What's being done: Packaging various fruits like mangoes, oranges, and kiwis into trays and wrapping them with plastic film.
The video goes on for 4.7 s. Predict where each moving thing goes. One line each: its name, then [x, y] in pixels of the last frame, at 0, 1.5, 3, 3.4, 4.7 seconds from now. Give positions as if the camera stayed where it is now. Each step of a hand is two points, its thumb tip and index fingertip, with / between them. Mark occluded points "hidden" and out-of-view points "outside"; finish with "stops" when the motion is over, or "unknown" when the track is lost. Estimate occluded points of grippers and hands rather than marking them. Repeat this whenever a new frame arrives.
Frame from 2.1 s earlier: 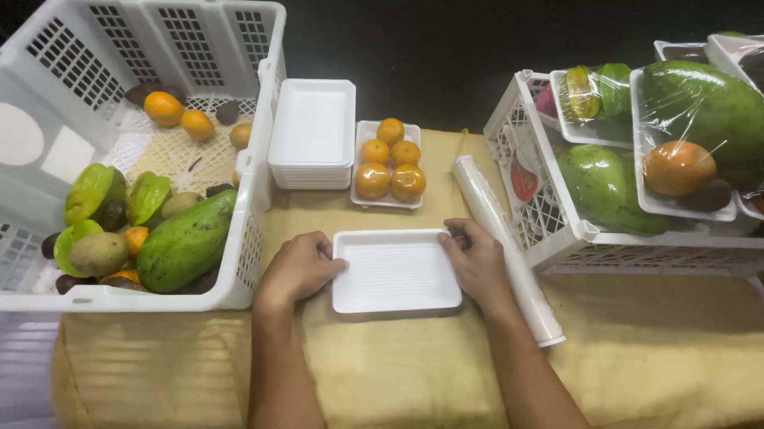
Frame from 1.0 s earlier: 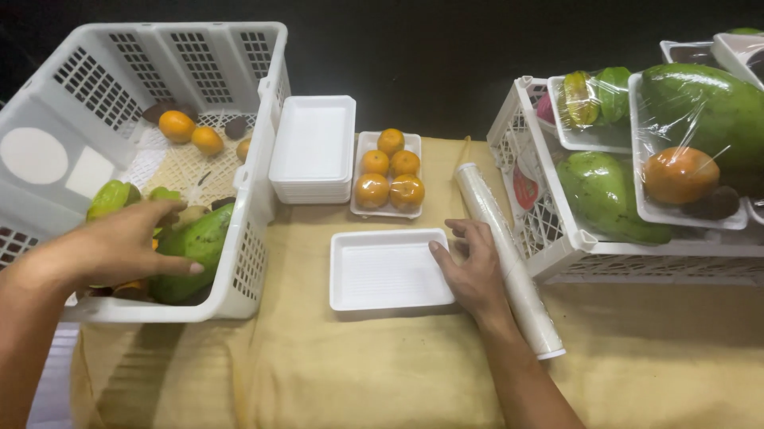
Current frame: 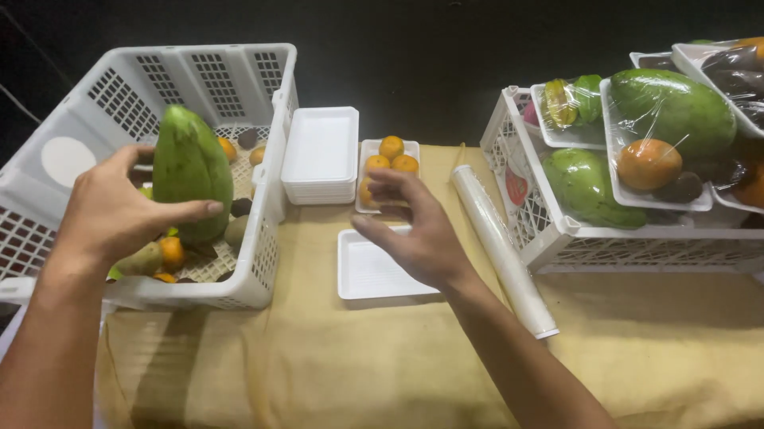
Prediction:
large green mango: [191, 174] [371, 255] stops
small orange: [226, 150] [226, 150] [226, 150] [226, 150] [199, 67]
left hand: [213, 211]/[169, 161] [335, 259]/[331, 253] [332, 273]/[329, 259] [228, 249]/[240, 206] [219, 92]/[198, 51]
right hand: [357, 220]/[367, 175] [372, 292]/[390, 234] [375, 288]/[387, 228] [372, 294]/[385, 229] [407, 246]/[412, 212]

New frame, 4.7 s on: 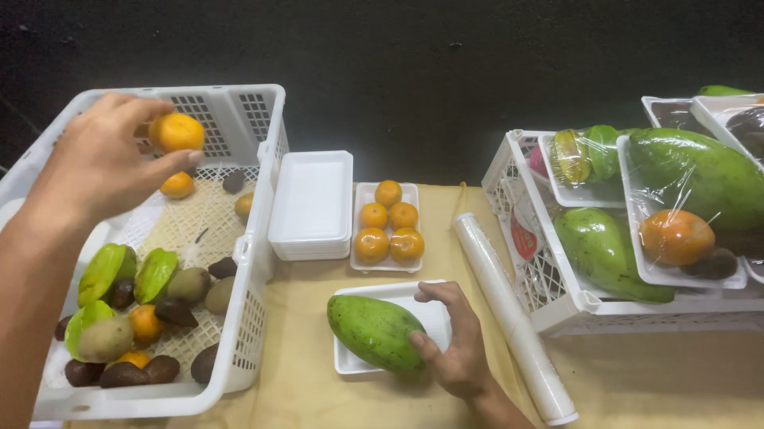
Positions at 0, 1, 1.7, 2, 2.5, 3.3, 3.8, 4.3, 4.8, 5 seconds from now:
small orange: [178, 135] [418, 286] [413, 287] [426, 301] [429, 304] [432, 315] [425, 318] [425, 318] hidden hidden
larger orange: [177, 184] [177, 184] [177, 184] [177, 184] [181, 182] [196, 193] [297, 297] [409, 254] [405, 275] [407, 279]
left hand: [201, 161]/[177, 114] [377, 312]/[364, 276] [379, 352]/[370, 304] [239, 333]/[245, 294] [175, 197]/[179, 159] [208, 204]/[193, 184] [322, 324]/[281, 253] [372, 293]/[354, 255] [372, 325]/[354, 291] [373, 332]/[357, 290]
right hand: [416, 333]/[420, 287] [413, 301]/[429, 265] [410, 300]/[422, 274] [415, 297]/[425, 272] [426, 296]/[418, 278] [427, 303]/[429, 284] [418, 290]/[422, 253] [392, 267]/[402, 224] [392, 289]/[403, 255] [397, 289]/[407, 261]

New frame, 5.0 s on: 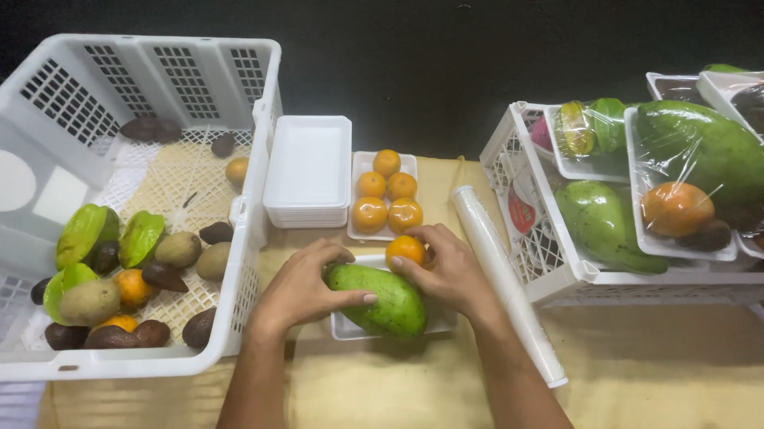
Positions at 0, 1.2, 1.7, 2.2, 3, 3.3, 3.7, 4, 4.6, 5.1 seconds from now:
larger orange: [405, 251] [416, 263] stops
roll of plastic film: [510, 286] [510, 286] [510, 286] [510, 286] [510, 286] [510, 286] [510, 286] [510, 286] [508, 284] [435, 287]
left hand: [370, 303]/[353, 262] [381, 295]/[369, 259] [383, 284]/[367, 261] [386, 286]/[368, 262] [385, 285]/[365, 265] [384, 287]/[365, 265] [383, 289]/[366, 266] [382, 283]/[366, 262] [380, 268]/[364, 250] [346, 236]/[348, 220]
right hand: [394, 261]/[404, 234] [430, 246]/[423, 246] [439, 237]/[433, 222] [429, 235]/[434, 220] [428, 234]/[437, 220] [434, 232]/[440, 220] [456, 234]/[459, 218] [480, 241]/[488, 225] [492, 277]/[497, 255] [439, 258]/[403, 230]

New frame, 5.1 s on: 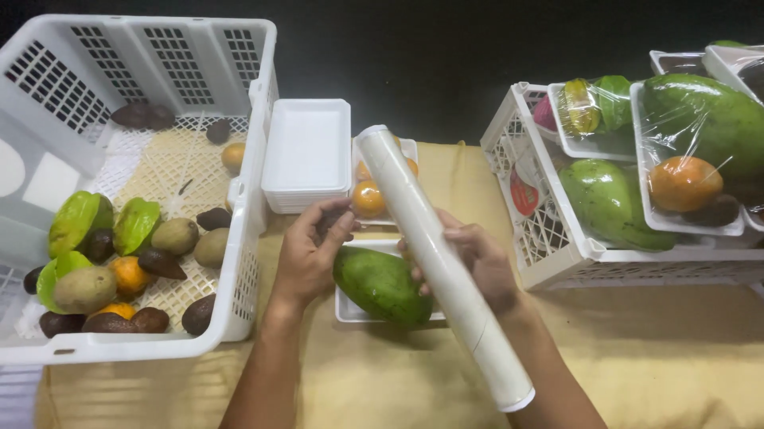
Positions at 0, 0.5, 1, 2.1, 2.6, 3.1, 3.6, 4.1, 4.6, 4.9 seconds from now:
roll of plastic film: [443, 267] [397, 295] [421, 289] [414, 265] [384, 271] [402, 262] [430, 278] [417, 258] [426, 235] [407, 225]
left hand: [350, 218]/[351, 202] [318, 205]/[336, 210] [315, 204]/[326, 209] [340, 222]/[349, 224] [356, 229]/[374, 226] [354, 222]/[365, 225] [354, 223]/[359, 226] [389, 267]/[399, 247] [386, 257]/[390, 243] [390, 268]/[398, 254]
right hand: [447, 238]/[408, 212] [386, 267]/[364, 254] [410, 254]/[394, 251] [405, 230]/[394, 224] [368, 243]/[371, 228] [388, 231]/[393, 216] [392, 248]/[421, 209] [369, 224]/[405, 189] [377, 186]/[422, 166] [361, 175]/[406, 153]

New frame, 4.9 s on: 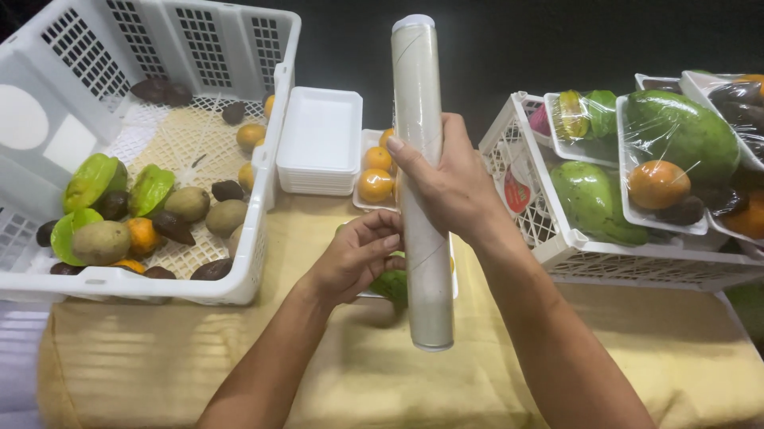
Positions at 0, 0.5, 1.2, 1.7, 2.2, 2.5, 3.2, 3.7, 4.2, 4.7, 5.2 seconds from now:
roll of plastic film: [423, 185] [426, 162] [424, 150] [442, 143] [444, 138] [444, 133] [464, 193] [414, 271] [455, 264] [472, 247] [472, 252]
left hand: [397, 237]/[404, 226] [382, 218]/[388, 220] [375, 205]/[379, 209] [393, 222]/[401, 224] [387, 212]/[391, 217] [378, 209]/[377, 219] [406, 245]/[399, 247] [348, 188]/[380, 181] [351, 189]/[354, 196] [337, 186]/[340, 191] [333, 182]/[337, 188]
right hand: [387, 137]/[421, 129] [396, 113]/[426, 112] [393, 105]/[432, 99] [425, 83]/[445, 93] [427, 82]/[450, 95] [428, 88]/[446, 94] [423, 150]/[453, 95] [369, 231]/[363, 179] [427, 234]/[416, 187] [445, 234]/[435, 205] [476, 238]/[445, 207]

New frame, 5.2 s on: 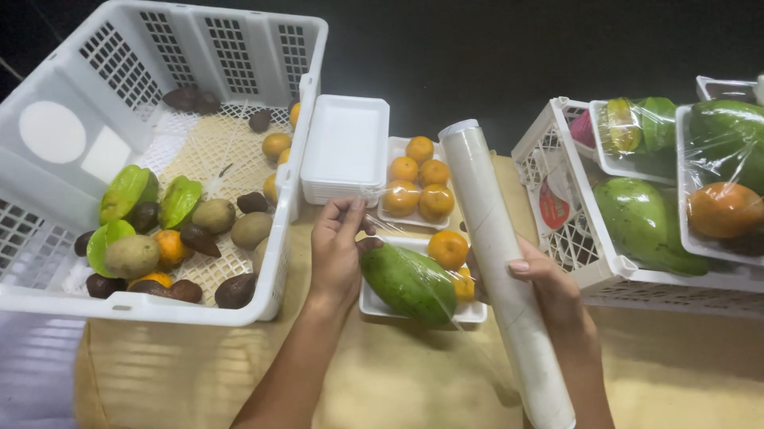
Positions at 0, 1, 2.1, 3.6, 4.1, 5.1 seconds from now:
roll of plastic film: [507, 280] [483, 274] [501, 286] [485, 269] [499, 279] [513, 286]
left hand: [359, 200]/[363, 206] [399, 227]/[392, 202] [361, 276]/[365, 287] [310, 273]/[316, 286] [323, 260]/[327, 267] [338, 262]/[338, 271]
right hand: [513, 267]/[478, 228] [495, 269]/[455, 217] [481, 265]/[474, 226] [482, 242]/[456, 222] [472, 252]/[471, 227] [488, 257]/[490, 254]

